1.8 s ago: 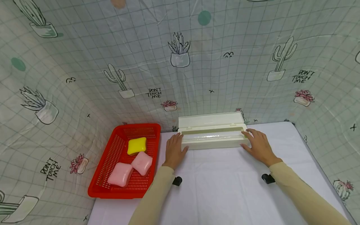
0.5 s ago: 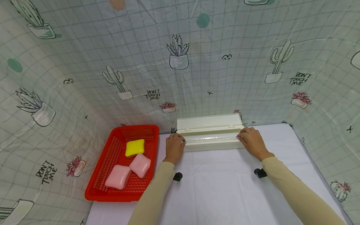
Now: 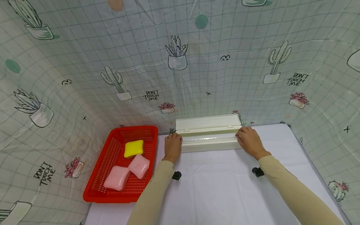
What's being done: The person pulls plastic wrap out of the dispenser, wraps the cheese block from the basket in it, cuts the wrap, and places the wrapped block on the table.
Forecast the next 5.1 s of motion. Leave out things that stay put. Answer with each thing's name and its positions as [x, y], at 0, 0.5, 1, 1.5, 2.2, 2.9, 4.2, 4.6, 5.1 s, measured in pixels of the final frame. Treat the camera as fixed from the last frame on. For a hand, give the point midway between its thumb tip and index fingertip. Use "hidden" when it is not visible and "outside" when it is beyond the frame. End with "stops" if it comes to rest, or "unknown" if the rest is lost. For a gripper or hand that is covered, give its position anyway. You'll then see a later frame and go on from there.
clear plastic wrap sheet: [209, 139] [211, 139] [210, 140] [210, 139] [211, 137] [210, 134] [209, 129] [209, 127] [209, 124]
left hand: [184, 140] [187, 141] [185, 139] [184, 138] [184, 136] [180, 131] [176, 121] [175, 118] [174, 114]
right hand: [238, 136] [238, 136] [239, 134] [239, 133] [240, 130] [241, 124] [242, 113] [243, 110] [244, 105]

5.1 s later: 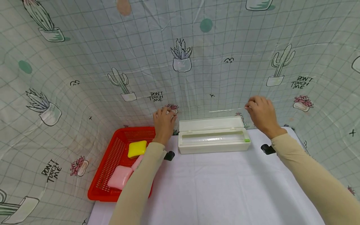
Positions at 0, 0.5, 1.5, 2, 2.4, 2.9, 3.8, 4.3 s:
clear plastic wrap sheet: [212, 126] [212, 123] [212, 118] [212, 116] [212, 115] [212, 112] [212, 109] [213, 107]
left hand: [178, 115] [177, 112] [176, 103] [175, 100] [174, 97] [173, 92] [172, 86] [170, 83]
right hand: [247, 107] [248, 103] [250, 94] [251, 89] [252, 85] [253, 81] [255, 73] [256, 69]

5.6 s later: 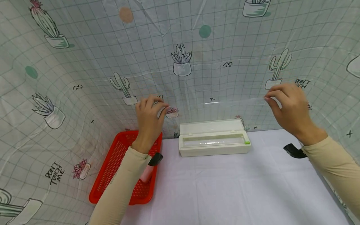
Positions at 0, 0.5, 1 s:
clear plastic wrap sheet: [215, 122] [217, 144] [218, 171]
left hand: [171, 107] [178, 153] [184, 199]
right hand: [266, 97] [268, 148] [260, 195]

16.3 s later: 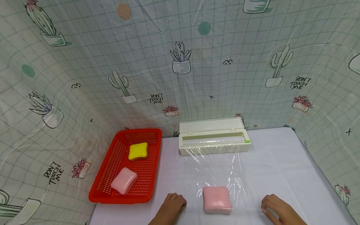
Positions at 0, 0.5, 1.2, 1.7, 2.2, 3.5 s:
left hand: [187, 206] [188, 204] [187, 200] [209, 208] [213, 208] [211, 200]
right hand: [260, 208] [256, 207] [255, 203] [235, 206] [227, 211] [225, 197]

